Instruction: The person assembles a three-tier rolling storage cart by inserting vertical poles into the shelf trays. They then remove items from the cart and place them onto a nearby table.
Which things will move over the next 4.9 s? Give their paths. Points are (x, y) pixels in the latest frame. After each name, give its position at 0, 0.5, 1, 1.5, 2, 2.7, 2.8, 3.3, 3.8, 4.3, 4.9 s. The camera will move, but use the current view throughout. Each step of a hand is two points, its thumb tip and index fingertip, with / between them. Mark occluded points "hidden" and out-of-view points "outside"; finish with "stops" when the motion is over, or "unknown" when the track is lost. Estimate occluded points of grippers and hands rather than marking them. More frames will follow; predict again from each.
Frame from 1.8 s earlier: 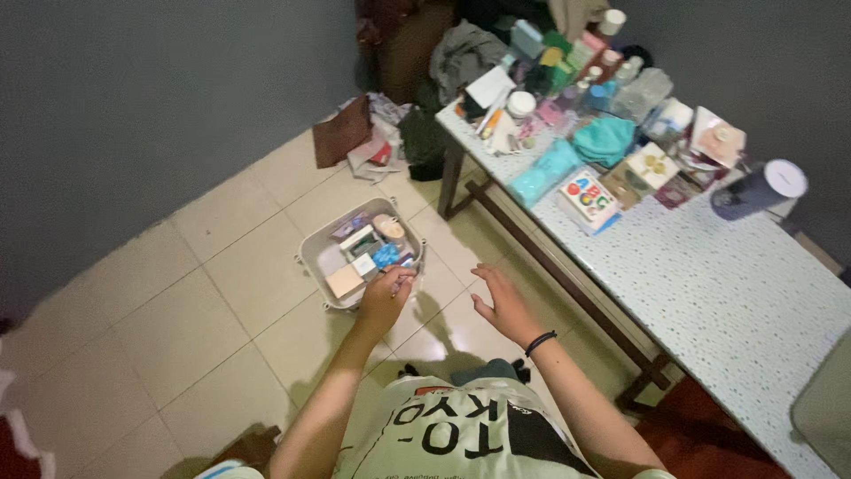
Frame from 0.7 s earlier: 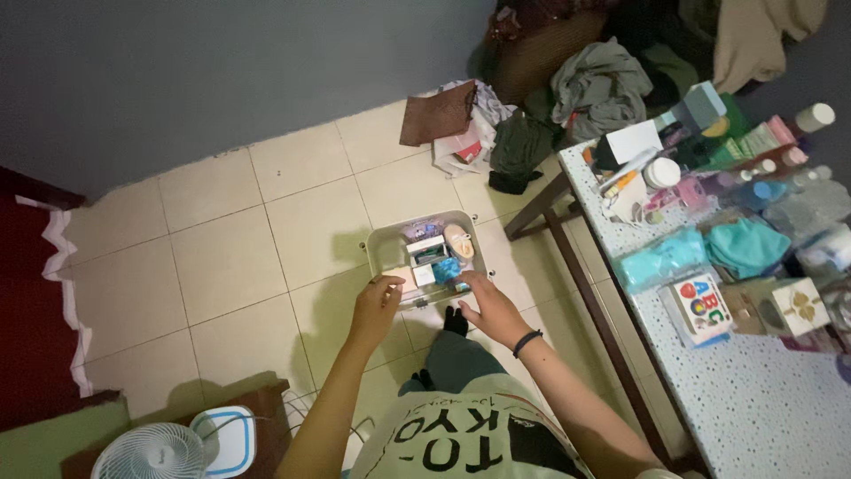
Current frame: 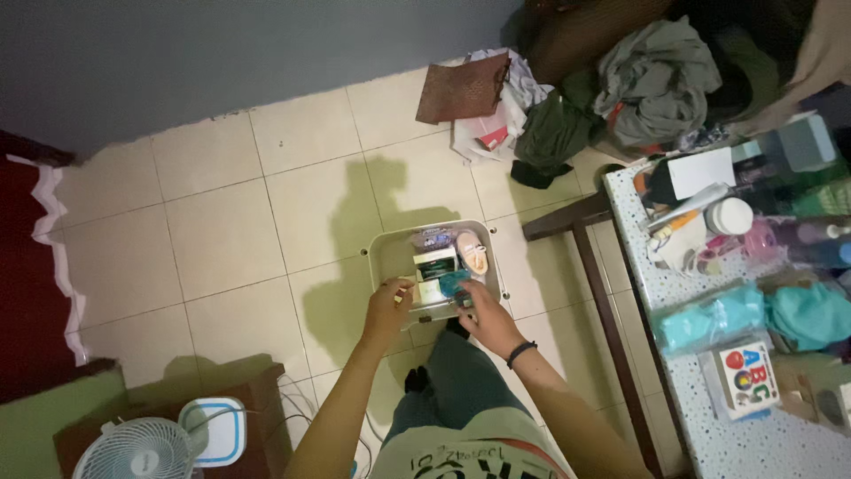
pink breast milk storage bag pouch: (433, 239) (433, 239) (433, 239) (423, 247) (428, 252) (418, 244) (414, 247) (409, 266) (423, 336) (448, 384) (557, 419)
left hand: (410, 292)/(412, 285) (409, 279)/(409, 273) (404, 265)/(399, 256) (402, 255)/(404, 245) (405, 264)/(409, 257) (394, 256)/(398, 251) (390, 258)/(392, 252) (378, 280)/(382, 271) (383, 337)/(387, 329) (410, 364)/(413, 355) (540, 398)/(535, 388)
right hand: (462, 314)/(463, 283) (457, 292)/(457, 268) (460, 292)/(460, 271) (461, 293)/(458, 271) (463, 294)/(461, 274) (464, 291)/(462, 269) (463, 292)/(463, 269) (461, 293)/(465, 266) (440, 355)/(451, 311) (456, 403)/(455, 361) (556, 443)/(555, 415)

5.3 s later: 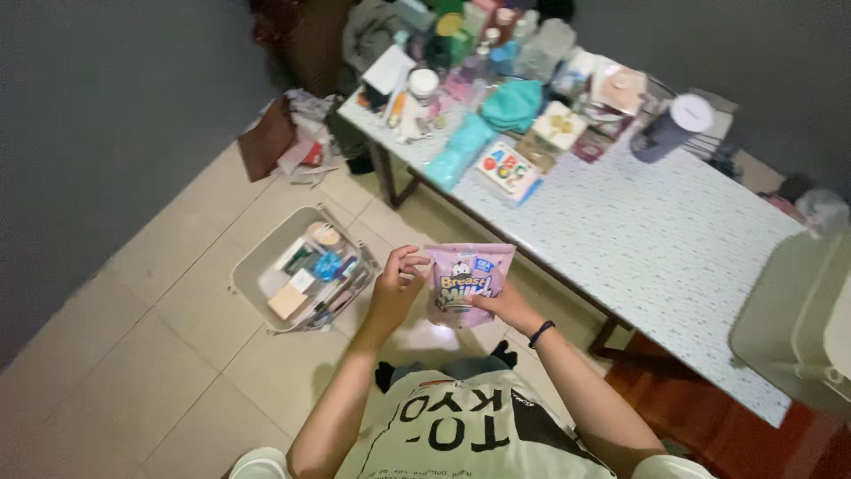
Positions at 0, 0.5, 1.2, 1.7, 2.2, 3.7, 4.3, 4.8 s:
pink breast milk storage bag pouch: (467, 283) (563, 289) (604, 274) (615, 252) (616, 259) (590, 218) (597, 192) (597, 192)
lavender cylindrical coin bank: (673, 128) (673, 128) (673, 128) (673, 128) (635, 141) (590, 137) (594, 129) (594, 129)
left hand: (424, 276)/(416, 249) (499, 264)/(498, 249) (546, 227)/(546, 220) (582, 183)/(587, 175) (612, 166)/(645, 136) (570, 164)/(593, 138) (583, 180)/(597, 171) (586, 173)/(588, 169)
right hand: (468, 298)/(469, 279) (558, 304)/(559, 296) (596, 285)/(597, 288) (600, 258)/(601, 259) (604, 265)/(605, 269) (592, 234)/(601, 221) (591, 215)/(599, 201) (593, 216)/(610, 219)

